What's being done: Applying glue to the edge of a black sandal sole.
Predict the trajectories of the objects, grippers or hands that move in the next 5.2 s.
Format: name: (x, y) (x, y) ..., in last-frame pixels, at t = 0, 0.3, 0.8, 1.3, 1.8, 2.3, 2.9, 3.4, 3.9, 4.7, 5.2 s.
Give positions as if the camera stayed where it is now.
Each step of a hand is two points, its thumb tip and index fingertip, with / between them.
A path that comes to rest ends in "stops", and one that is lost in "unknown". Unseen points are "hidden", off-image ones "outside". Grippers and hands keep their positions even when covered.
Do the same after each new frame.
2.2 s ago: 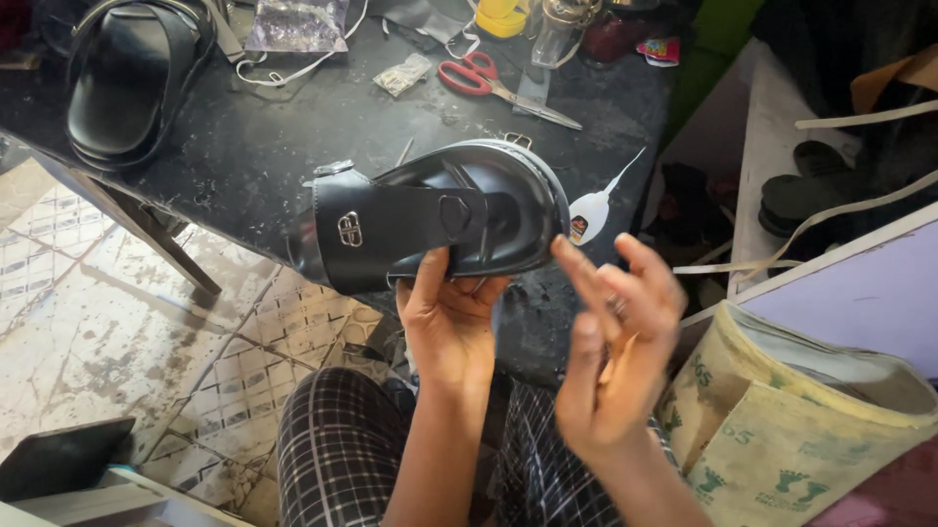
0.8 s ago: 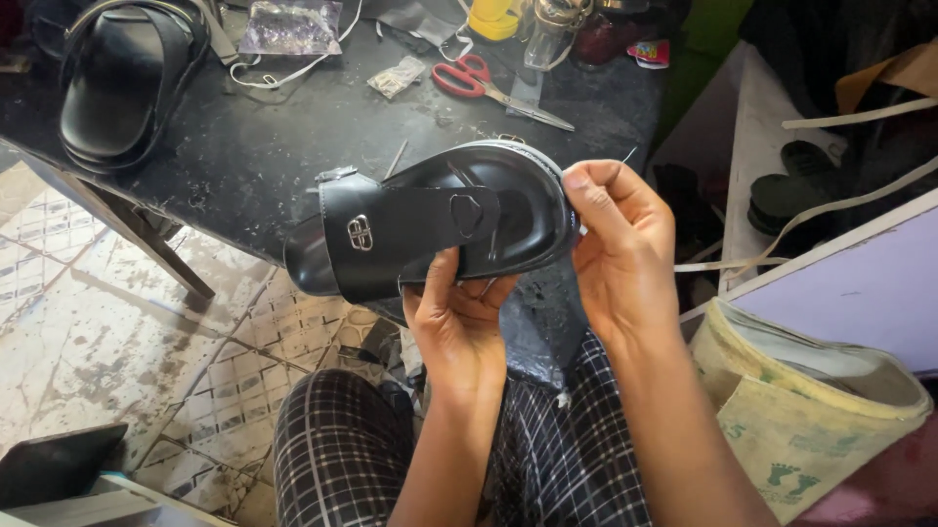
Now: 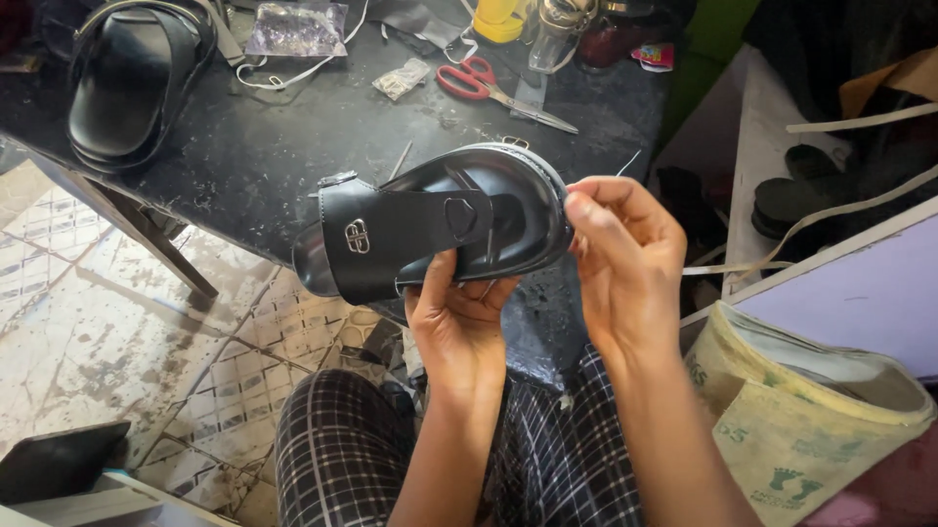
black buckled sandal with silver emblem: (434, 222) (432, 220) (429, 221) (429, 218) (428, 225) (421, 232) (424, 238) (417, 235) (390, 246) (435, 234) (452, 228)
left hand: (440, 249)/(447, 229) (439, 248)/(444, 227) (439, 246)/(443, 225) (438, 246)/(441, 225) (439, 248)/(441, 226) (442, 251)/(443, 231) (445, 252)/(448, 232) (435, 249)/(425, 228) (428, 252)/(414, 230) (455, 248)/(468, 224) (478, 256)/(484, 232)
right hand: (577, 206)/(576, 193) (572, 253)/(577, 200) (562, 195)/(570, 188) (569, 200)/(571, 189) (570, 214)/(566, 191) (558, 227)/(561, 192) (548, 232)/(561, 198) (646, 166)/(606, 111) (520, 286)/(543, 157) (594, 384)/(652, 241) (635, 324)/(739, 152)

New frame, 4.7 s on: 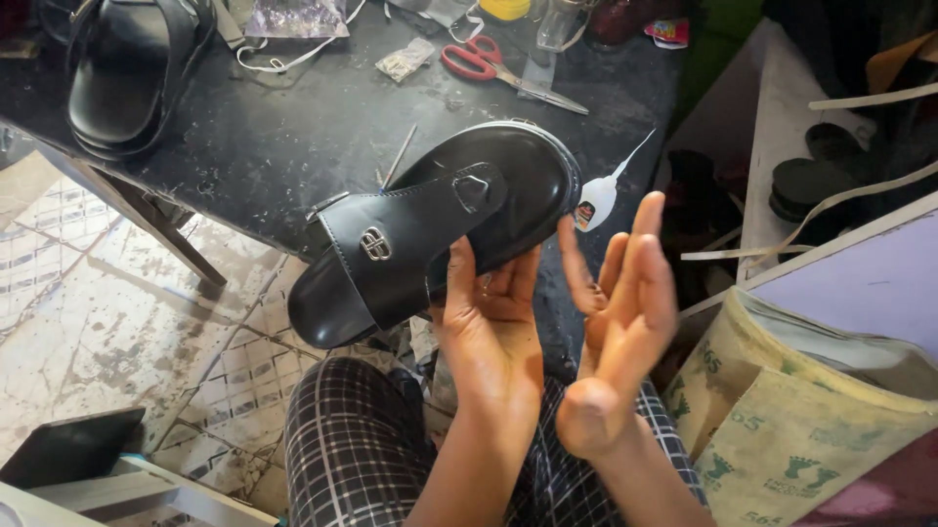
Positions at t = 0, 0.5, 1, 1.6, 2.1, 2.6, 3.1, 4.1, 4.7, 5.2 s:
black buckled sandal with silver emblem: (434, 228) (451, 222) (433, 214) (455, 221) (450, 227) (470, 237) (449, 232) (419, 231) (428, 226) (426, 217)
left hand: (455, 242)/(467, 218) (479, 251)/(484, 225) (451, 245)/(454, 220) (490, 264)/(478, 230) (486, 269)/(479, 244) (482, 314)/(480, 258) (473, 292)/(479, 263) (453, 275)/(462, 258) (469, 266)/(452, 234) (466, 250)/(446, 223)
right hand: (601, 389)/(661, 236) (646, 327)/(757, 140) (597, 418)/(695, 265) (637, 353)/(756, 200) (628, 382)/(737, 238) (682, 367)/(744, 77) (755, 398)/(842, 209) (743, 359)/(768, 248) (664, 319)/(728, 195) (691, 340)/(744, 248)

